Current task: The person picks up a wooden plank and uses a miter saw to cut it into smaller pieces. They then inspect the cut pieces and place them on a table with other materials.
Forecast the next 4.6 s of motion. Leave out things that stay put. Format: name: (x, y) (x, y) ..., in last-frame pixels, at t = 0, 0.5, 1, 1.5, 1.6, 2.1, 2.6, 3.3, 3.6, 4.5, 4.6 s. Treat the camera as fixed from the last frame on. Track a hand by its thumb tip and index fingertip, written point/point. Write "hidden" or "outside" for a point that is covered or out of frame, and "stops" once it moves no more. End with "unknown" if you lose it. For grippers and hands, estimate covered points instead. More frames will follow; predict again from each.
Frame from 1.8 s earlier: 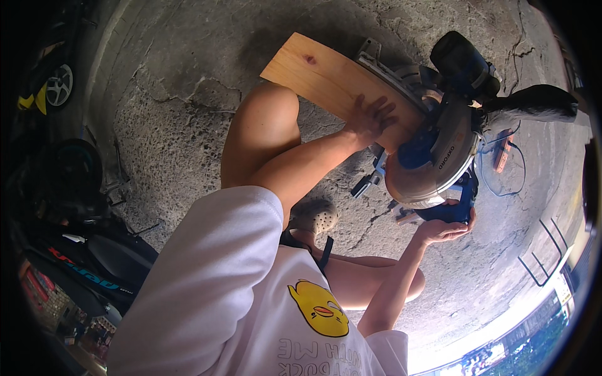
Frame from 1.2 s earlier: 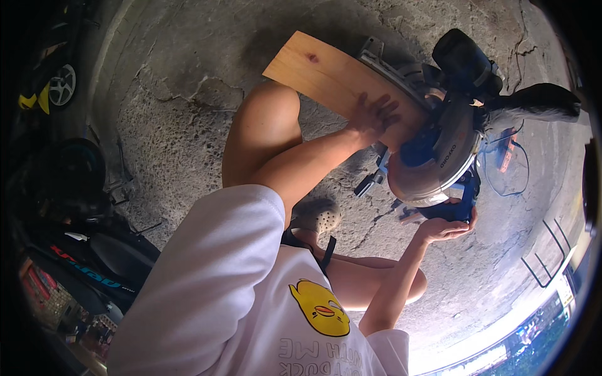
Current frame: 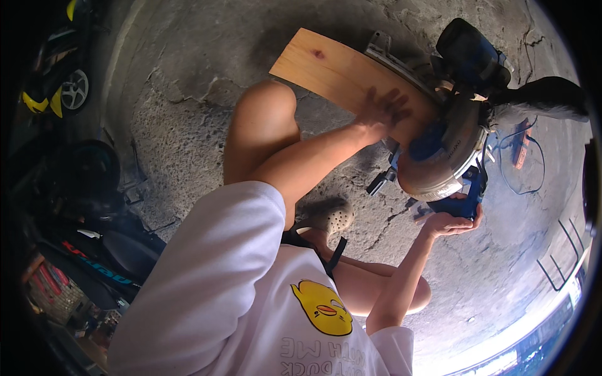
light wooden plank: (354, 81) (355, 78) (364, 84) (361, 83) (360, 83) (340, 84) (338, 95) (349, 93) (353, 95) hidden hidden
blue and silver miter saw: (451, 139) (449, 130) (470, 127) (486, 106) (488, 100) (488, 96) (491, 103) stops
left hand: (396, 120)/(409, 109) (387, 124)/(409, 106) (380, 111)/(405, 104) (367, 110)/(400, 105) (363, 108)/(396, 102) (309, 75)/(337, 74) (300, 83)/(321, 72) (310, 78)/(328, 67) (308, 77)/(333, 71) outside unknown
right hand: (475, 224)/(479, 203) (472, 218)/(478, 196) (538, 180)/(534, 165) (570, 118)/(566, 118) (572, 113)/(567, 114) (577, 113)/(574, 115) (489, 178)/(512, 167) (360, 157)/(425, 139) (337, 167)/(392, 135) unknown

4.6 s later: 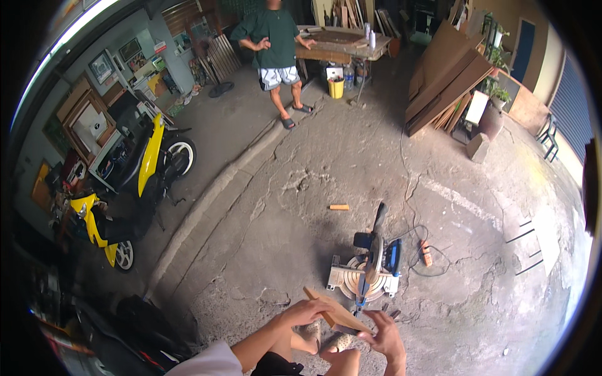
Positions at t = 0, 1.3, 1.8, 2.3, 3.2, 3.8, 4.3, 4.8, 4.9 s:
light wooden plank: (337, 313) (330, 264) (343, 178) (349, 149) (389, 91) (399, 32) (391, 42) (389, 48) (389, 50)
left hand: (321, 314)/(334, 308) (223, 278)/(219, 287) (244, 165)/(242, 175) (269, 151)/(263, 158) (325, 86)/(323, 89) (335, 75)/(332, 79) (334, 73)/(335, 77) (343, 69)/(342, 73) (341, 66)/(341, 69)
right hand: (360, 332)/(370, 312) (333, 280)/(339, 286) (346, 176)/(350, 183) (350, 150)/(351, 157) (393, 90)/(394, 95) (411, 36)/(413, 41) (399, 39)/(399, 43) (394, 44)/(396, 49) (394, 47)/(397, 51)

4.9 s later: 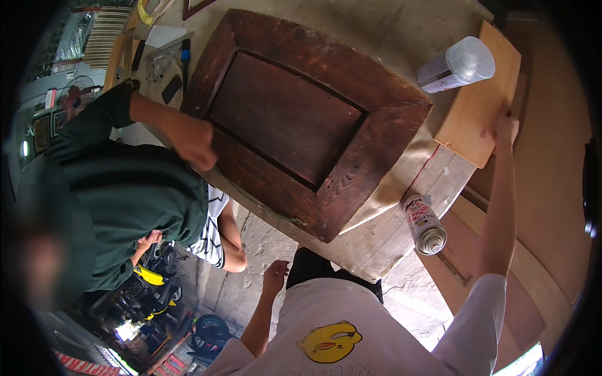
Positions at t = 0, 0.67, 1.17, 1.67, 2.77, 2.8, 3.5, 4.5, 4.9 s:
light wooden plank: (482, 102) (470, 106) stops
left hand: (284, 265)/(287, 263) (262, 191)/(265, 183) (292, 164)/(300, 129) (294, 167)/(306, 124) (294, 167)/(306, 123) (294, 166)/(306, 122) (295, 163)/(307, 120) stops
right hand: (503, 103)/(503, 109) (444, 267)/(446, 246) (329, 183)/(345, 152) (325, 176)/(341, 146) (374, 236)/(377, 229) (376, 234)/(379, 228) (376, 230)/(378, 224) (378, 230)/(378, 224) unknown

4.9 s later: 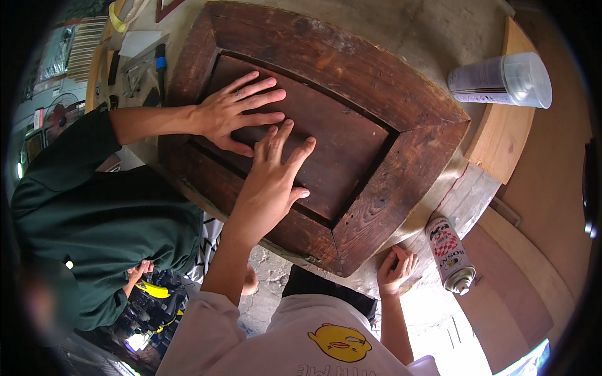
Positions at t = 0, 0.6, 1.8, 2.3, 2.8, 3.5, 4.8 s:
left hand: (305, 192)/(315, 141) (304, 189)/(316, 139) (302, 190)/(315, 139) (299, 189)/(324, 137) stops

